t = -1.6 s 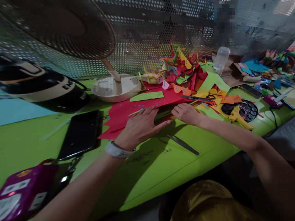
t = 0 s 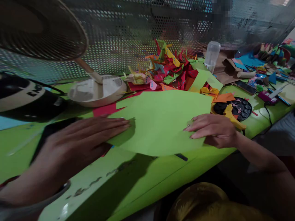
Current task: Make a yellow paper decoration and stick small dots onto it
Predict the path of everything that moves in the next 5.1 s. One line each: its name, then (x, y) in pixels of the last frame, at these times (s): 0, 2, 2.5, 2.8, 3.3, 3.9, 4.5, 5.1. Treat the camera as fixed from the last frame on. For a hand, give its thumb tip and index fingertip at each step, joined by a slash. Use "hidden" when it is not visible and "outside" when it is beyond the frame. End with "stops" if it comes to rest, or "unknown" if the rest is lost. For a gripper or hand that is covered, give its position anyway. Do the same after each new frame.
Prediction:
large light green paper sheet: (159, 123) (161, 155) (165, 133) (167, 135) (169, 134) (170, 135) (169, 135) (163, 135)
right hand: (202, 141)/(192, 142) (195, 137)/(189, 141) (185, 134)/(181, 114) (180, 153)/(173, 134) (182, 153)/(173, 137) (184, 156)/(174, 139) (182, 155)/(173, 139) (179, 158)/(171, 140)

